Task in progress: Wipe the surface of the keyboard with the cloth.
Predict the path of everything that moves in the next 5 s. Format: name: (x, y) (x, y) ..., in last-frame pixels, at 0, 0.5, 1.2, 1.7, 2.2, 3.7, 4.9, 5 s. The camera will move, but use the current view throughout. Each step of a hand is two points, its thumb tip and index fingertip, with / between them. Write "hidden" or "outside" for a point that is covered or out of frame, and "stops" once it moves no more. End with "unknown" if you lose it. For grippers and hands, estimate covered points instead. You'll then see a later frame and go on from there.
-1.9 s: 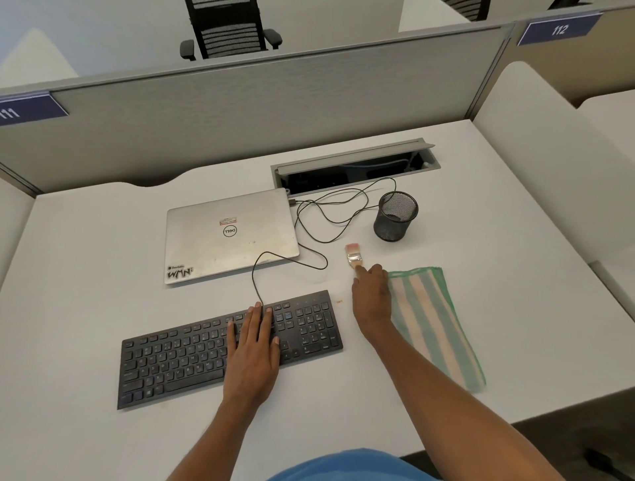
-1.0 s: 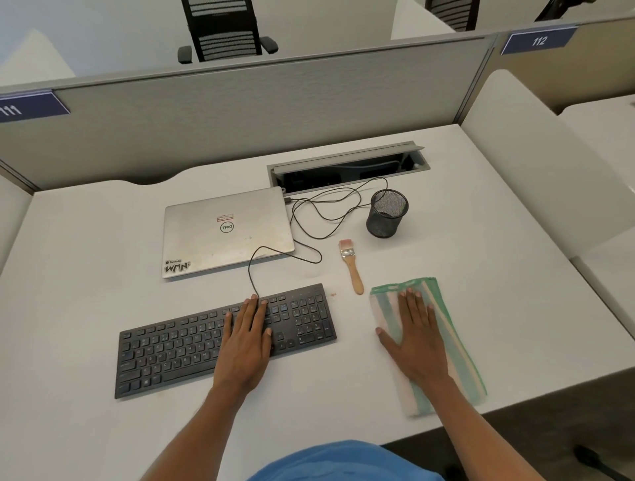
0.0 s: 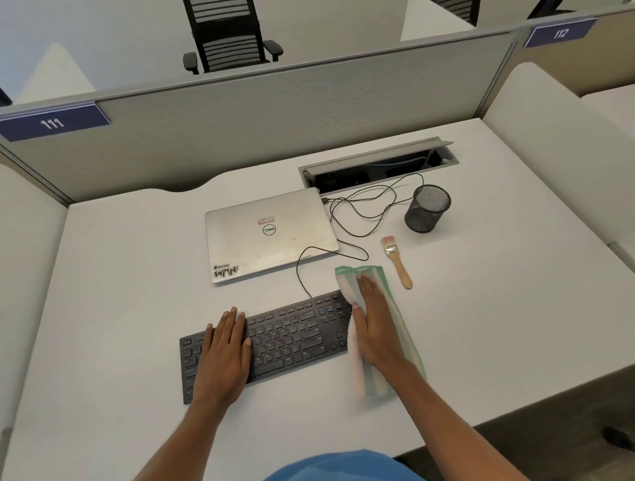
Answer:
green striped cloth: (378, 330) (350, 336) (299, 355) (370, 331) (337, 349) (300, 356) (252, 361) (236, 367)
left hand: (244, 338)/(240, 315) (231, 344)/(230, 319) (224, 346)/(223, 321) (223, 347)/(224, 321) (223, 348)/(224, 321) (226, 347)/(226, 321) (174, 365)/(177, 341) (173, 366)/(177, 342)
right hand: (359, 305)/(362, 278) (315, 321)/(317, 290) (269, 357)/(258, 322) (343, 315)/(348, 285) (305, 327)/(322, 297) (265, 344)/(272, 308) (212, 353)/(223, 318) (197, 359)/(208, 323)

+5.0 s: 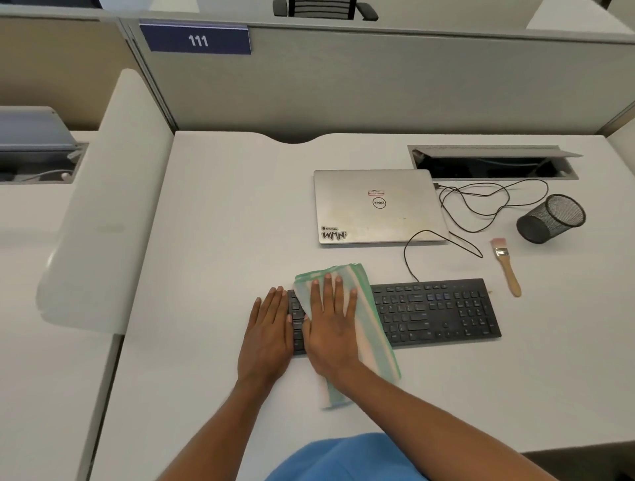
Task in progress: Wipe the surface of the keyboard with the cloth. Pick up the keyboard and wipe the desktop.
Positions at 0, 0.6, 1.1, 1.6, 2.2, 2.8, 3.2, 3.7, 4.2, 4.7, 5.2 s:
green striped cloth: (347, 332) (354, 358) (458, 351) (457, 334) (340, 336) (420, 335) (479, 340) (469, 372) (479, 377) (523, 398) (578, 410)
left hand: (284, 316)/(283, 294) (287, 320)/(282, 296) (283, 317)/(282, 295) (283, 316)/(281, 294) (285, 320)/(285, 296) (283, 317)/(282, 296) (284, 318)/(281, 296) (285, 317)/(281, 293) (385, 340)/(367, 287) (407, 349)/(394, 277) (410, 355)/(408, 275)
right hand: (310, 315)/(321, 283) (320, 360)/(317, 318) (425, 334)/(429, 298) (430, 305)/(445, 280) (305, 330)/(309, 291) (389, 320)/(389, 286) (451, 315)/(463, 286) (436, 349)/(442, 314) (445, 353)/(446, 317) (528, 367)/(546, 333) (585, 379)/(605, 348)

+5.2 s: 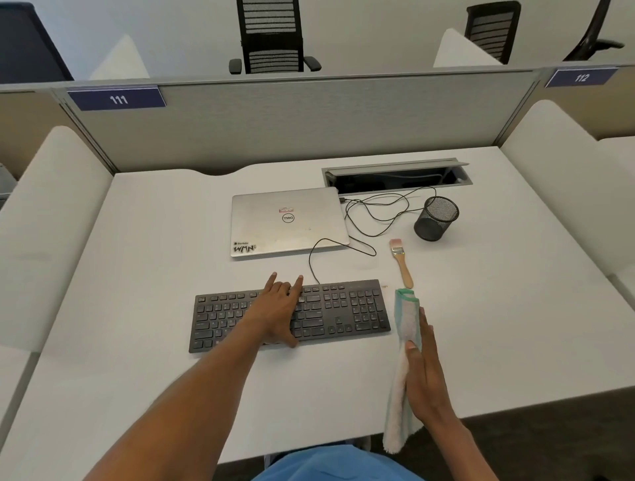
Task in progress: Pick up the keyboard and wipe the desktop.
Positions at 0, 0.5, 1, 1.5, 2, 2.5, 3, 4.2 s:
green striped cloth: (403, 367) (448, 353) (396, 355) (397, 305) (383, 323) (350, 333) (321, 359) (498, 390)
black wired keyboard: (291, 315) (286, 264) (282, 230) (276, 221) (280, 223) (273, 238) (272, 250) (278, 258)
left hand: (301, 346)/(299, 275) (300, 289)/(293, 218) (298, 258)/(288, 191) (292, 245)/(280, 181) (294, 249)/(284, 186) (286, 268)/(278, 202) (286, 280)/(276, 212) (294, 287)/(281, 219)
right hand: (411, 340)/(420, 311) (453, 325)/(464, 304) (368, 341)/(362, 315) (377, 284)/(380, 266) (382, 300)/(371, 296) (319, 329)/(315, 301) (307, 371)/(278, 360) (473, 349)/(481, 373)

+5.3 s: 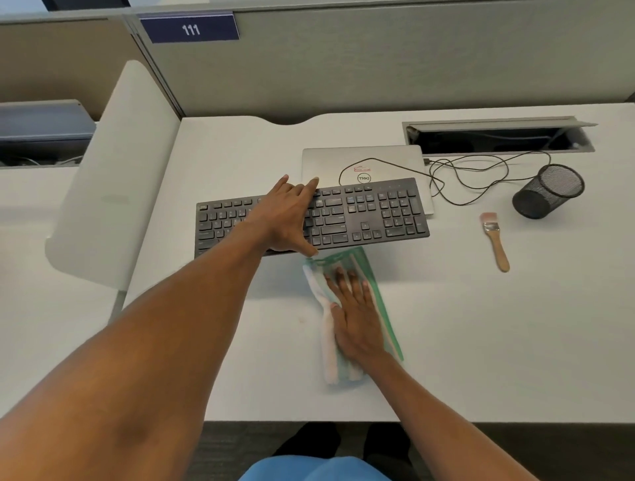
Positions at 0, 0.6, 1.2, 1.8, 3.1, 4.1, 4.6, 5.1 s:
green striped cloth: (352, 315) (297, 328) (428, 306) (357, 269) (305, 300) (413, 361) (386, 361) (387, 279)
black wired keyboard: (312, 218) (293, 223) (327, 176) (336, 174) (312, 199) (339, 202) (347, 201) (348, 185)
left hand: (322, 254)/(313, 176) (309, 257)/(304, 179) (337, 214)/(339, 140) (346, 215)/(345, 143) (323, 232)/(320, 159) (349, 236)/(347, 160) (355, 236)/(357, 163) (353, 224)/(353, 151)
right hand: (335, 303)/(330, 271) (273, 328)/(270, 295) (400, 292)/(410, 260) (329, 256)/(334, 226) (275, 294)/(285, 263) (382, 339)/(405, 311) (364, 358)/(364, 322) (359, 267)/(369, 239)

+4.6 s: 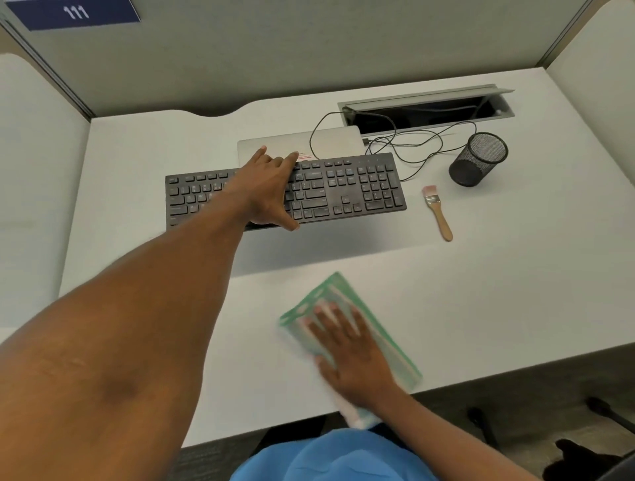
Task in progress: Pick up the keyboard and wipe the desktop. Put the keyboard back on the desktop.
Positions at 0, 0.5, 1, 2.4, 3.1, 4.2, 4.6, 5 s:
green striped cloth: (350, 347) (339, 254) (261, 349) (451, 324) (480, 333) (615, 304) (634, 271) outside
black wired keyboard: (286, 193) (285, 180) (285, 197) (305, 256) (300, 257) stops
left hand: (302, 228)/(294, 151) (298, 215)/(288, 138) (301, 230)/(289, 155) (323, 281)/(311, 214) (321, 284)/(310, 215) (509, 313)/(485, 272) (517, 281)/(504, 242) (525, 264)/(500, 234)
right hand: (329, 349)/(324, 313) (313, 257)/(319, 228) (217, 384)/(200, 353) (399, 333)/(392, 297) (406, 324)/(398, 296) (504, 297)/(505, 269) (526, 269)/(527, 243) (525, 256)/(525, 230)

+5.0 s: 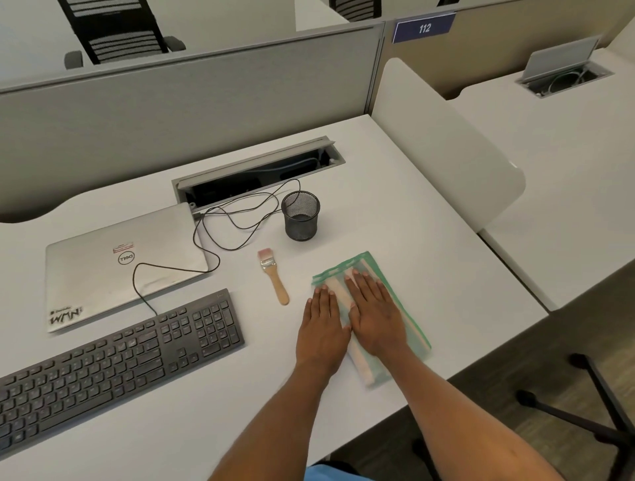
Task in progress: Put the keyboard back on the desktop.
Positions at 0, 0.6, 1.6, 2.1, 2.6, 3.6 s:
wooden-handled brush: (274, 276) (274, 276) (272, 271) (282, 277) (310, 237) (298, 206)
green striped cloth: (371, 317) (373, 330) (331, 324) stops
left hand: (349, 317)/(329, 288) (333, 326)/(323, 292) (269, 321)/(255, 291) (266, 310)/(254, 281) stops
right hand: (357, 304)/(354, 277) (356, 305)/(355, 282) (269, 294)/(281, 289) (285, 289)/(290, 286) (304, 235)/(311, 227) (300, 203)/(304, 186)

